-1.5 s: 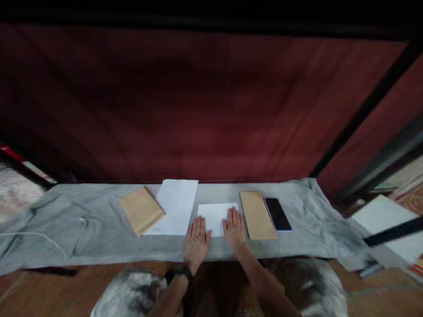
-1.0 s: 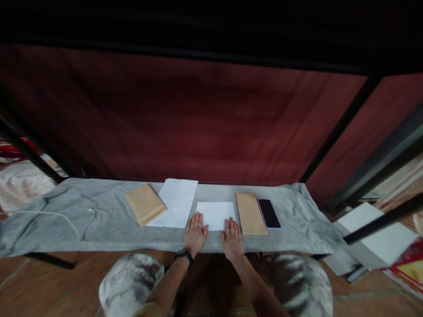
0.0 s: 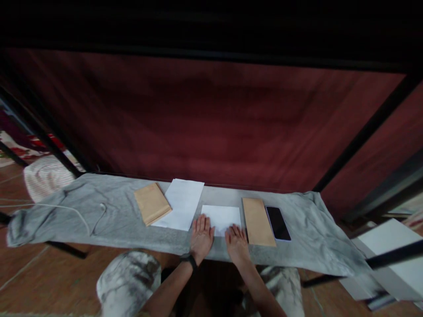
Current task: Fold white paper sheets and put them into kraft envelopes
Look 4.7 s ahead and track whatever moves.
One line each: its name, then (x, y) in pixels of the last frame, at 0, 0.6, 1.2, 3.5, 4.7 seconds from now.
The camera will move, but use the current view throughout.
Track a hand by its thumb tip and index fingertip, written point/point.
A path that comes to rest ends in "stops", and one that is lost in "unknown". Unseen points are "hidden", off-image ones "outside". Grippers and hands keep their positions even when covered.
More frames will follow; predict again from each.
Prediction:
folded white paper sheet: (221, 221) (220, 221) (220, 221) (225, 200) (219, 214)
left hand: (212, 229)/(209, 218) (213, 233)/(209, 220) (220, 219)/(217, 209) (225, 218)/(223, 202) (205, 223)/(201, 218)
right hand: (228, 234)/(228, 228) (226, 233)/(232, 222) (225, 218)/(227, 209) (235, 209)/(235, 209) (231, 224)/(233, 225)

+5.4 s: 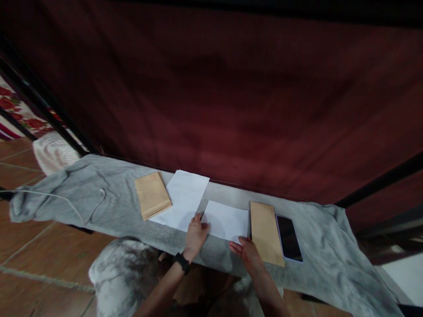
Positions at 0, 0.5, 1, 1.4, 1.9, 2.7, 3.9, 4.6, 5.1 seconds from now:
folded white paper sheet: (225, 221) (225, 223) (225, 227) (224, 225) (224, 225) (223, 226) (225, 226) (233, 201) (223, 224)
left hand: (207, 225)/(204, 217) (206, 224)/(206, 225) (205, 230)/(203, 229) (208, 228)/(211, 222) (226, 223)/(226, 213) (217, 222)/(216, 208) (216, 221)/(214, 209) (218, 195)/(219, 197) (204, 241)/(214, 236)
right hand: (239, 238)/(241, 239) (237, 239)/(239, 240) (241, 253)/(235, 257) (230, 226)/(227, 216) (230, 224)/(228, 213) (223, 225)/(226, 213) (234, 223)/(235, 212) (248, 201)/(244, 200) (238, 247)/(231, 245)

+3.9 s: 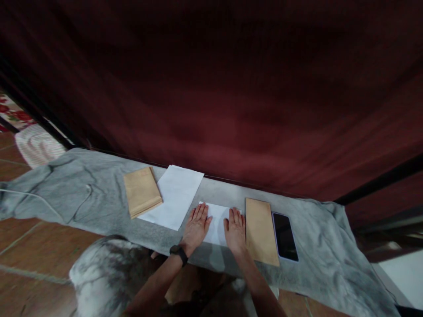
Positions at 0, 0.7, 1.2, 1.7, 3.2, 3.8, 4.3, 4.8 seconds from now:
folded white paper sheet: (218, 224) (226, 199) (216, 222) (215, 222) (217, 224) (214, 222) stops
left hand: (209, 219)/(208, 206) (209, 193)/(211, 194) (195, 240)/(206, 235) (213, 224)/(217, 212) (220, 224)/(222, 211) (215, 256)/(221, 237) stops
right hand: (228, 220)/(229, 210) (242, 199)/(238, 198) (231, 246)/(224, 244) (216, 222)/(217, 212) (225, 220)/(228, 208) (225, 220)/(228, 209) (205, 219)/(199, 211) (212, 227)/(212, 214)

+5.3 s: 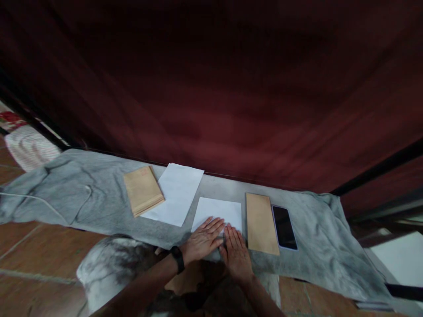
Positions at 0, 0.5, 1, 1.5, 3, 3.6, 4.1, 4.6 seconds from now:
left hand: (222, 242)/(227, 227) (239, 220)/(242, 210) (232, 232)/(238, 219) (214, 245)/(218, 226) (217, 217)/(220, 204) (215, 213)/(216, 201) (214, 213)/(211, 200) (210, 215)/(203, 202)
right hand: (222, 246)/(225, 229) (221, 246)/(224, 231) (223, 246)/(224, 234) (226, 247)/(225, 231) (222, 217)/(222, 206) (221, 215)/(222, 204) (225, 213)/(230, 202) (225, 214)/(235, 204)

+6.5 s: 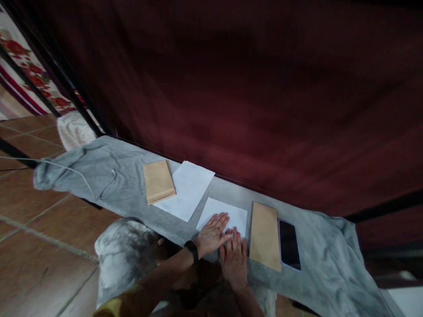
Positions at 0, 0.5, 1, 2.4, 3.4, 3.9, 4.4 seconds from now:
left hand: (230, 238)/(231, 220) (231, 224)/(233, 211) (217, 254)/(226, 239) (198, 232)/(211, 230) (210, 226)/(212, 224) (205, 212)/(206, 197) (217, 224)/(219, 211)
right hand: (223, 247)/(228, 232) (223, 246)/(229, 230) (223, 252)/(232, 234) (226, 251)/(231, 237) (239, 219)/(234, 215) (239, 237)/(239, 236) (239, 246)/(241, 239)

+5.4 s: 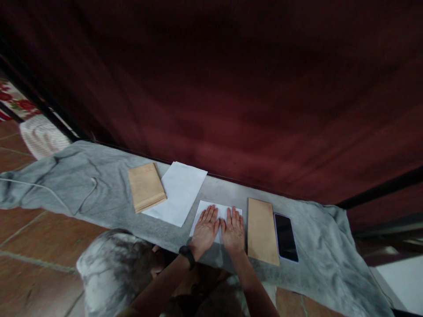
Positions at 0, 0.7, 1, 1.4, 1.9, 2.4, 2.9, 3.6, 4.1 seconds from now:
left hand: (217, 223)/(218, 211) (211, 221)/(215, 207) (213, 220)/(214, 207) (214, 221)/(214, 207) (215, 222)/(215, 208) (209, 229)/(206, 214) (216, 224)/(216, 210) (213, 225)/(214, 211) (208, 225)/(207, 211)
right hand: (224, 222)/(229, 210) (216, 219)/(219, 207) (221, 220)/(229, 208) (226, 224)/(236, 213) (221, 232)/(225, 217) (223, 232)/(228, 217) (224, 229)/(228, 216) (223, 227)/(228, 214) (226, 261)/(232, 243)

